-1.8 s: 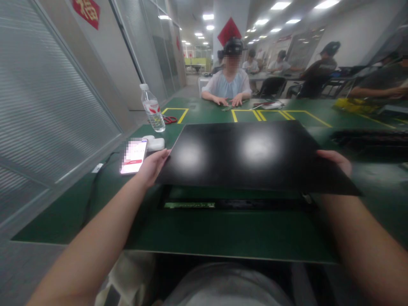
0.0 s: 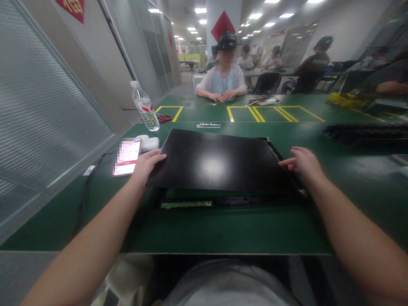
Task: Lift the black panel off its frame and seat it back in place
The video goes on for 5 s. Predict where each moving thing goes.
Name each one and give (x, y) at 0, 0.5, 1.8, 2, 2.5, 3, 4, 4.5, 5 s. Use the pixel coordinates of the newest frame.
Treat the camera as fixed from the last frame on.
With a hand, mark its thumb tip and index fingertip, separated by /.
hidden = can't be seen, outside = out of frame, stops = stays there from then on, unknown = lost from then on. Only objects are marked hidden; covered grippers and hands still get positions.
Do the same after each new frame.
left hand: (168, 156)/(166, 151) (175, 160)/(172, 156) (180, 163)/(179, 159) (180, 163)/(179, 158) (178, 162)/(179, 158) (174, 161)/(178, 155) stops
right hand: (288, 151)/(287, 147) (291, 150)/(289, 147) (287, 157)/(284, 153) (287, 159)/(283, 155) (288, 160)/(281, 158) stops

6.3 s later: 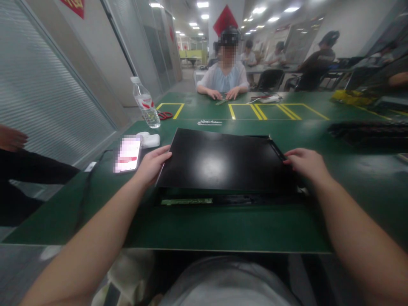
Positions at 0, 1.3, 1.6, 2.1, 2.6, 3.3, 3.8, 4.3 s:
left hand: (173, 155)/(177, 146) (179, 165)/(177, 162) (178, 165)/(177, 163) (178, 165)/(177, 162) (178, 166)/(177, 162) (184, 193)/(195, 177) (182, 193)/(195, 178) (182, 192)/(195, 182)

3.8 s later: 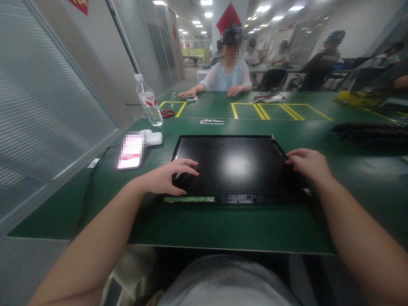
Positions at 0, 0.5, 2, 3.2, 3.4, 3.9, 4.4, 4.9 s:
left hand: (184, 192)/(197, 176) (184, 191)/(197, 180) (174, 163)/(177, 160) (177, 150)/(169, 143) (181, 153)/(166, 141) (182, 157)/(180, 149) (171, 161)/(177, 158) (183, 159)/(178, 159)
right hand: (292, 159)/(285, 158) (292, 159)/(286, 158) (283, 163)/(284, 160) stops

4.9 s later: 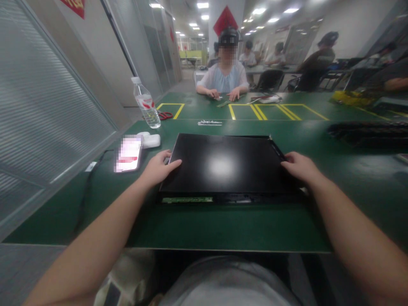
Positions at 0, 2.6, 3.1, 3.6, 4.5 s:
black glossy panel: (225, 162) hidden hidden hidden (318, 142)
left hand: (182, 161)/(177, 161) (170, 167)/(175, 158) stops

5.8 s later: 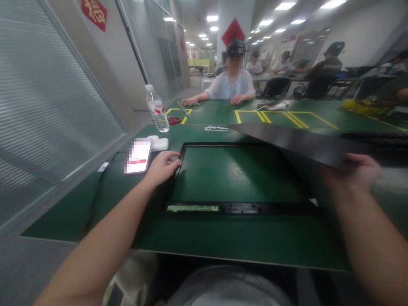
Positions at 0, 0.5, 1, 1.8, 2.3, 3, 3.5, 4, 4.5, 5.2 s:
black glossy panel: (305, 144) (258, 156) (232, 160) (224, 163) (227, 164) (227, 166) (229, 168) stops
left hand: (181, 161)/(181, 157) (173, 147)/(185, 153) (167, 152)/(177, 145) (172, 154)/(172, 147) (179, 158)/(177, 150) (181, 159)/(178, 151) (186, 162)/(182, 154) stops
right hand: (346, 155)/(355, 153) (329, 157)/(338, 155) (294, 162)/(290, 158) (293, 163)/(290, 156) (297, 163)/(295, 151) (295, 163)/(296, 154) (294, 165)/(294, 156) (295, 166)/(294, 159) (295, 166)/(292, 161) (296, 167)/(290, 164)

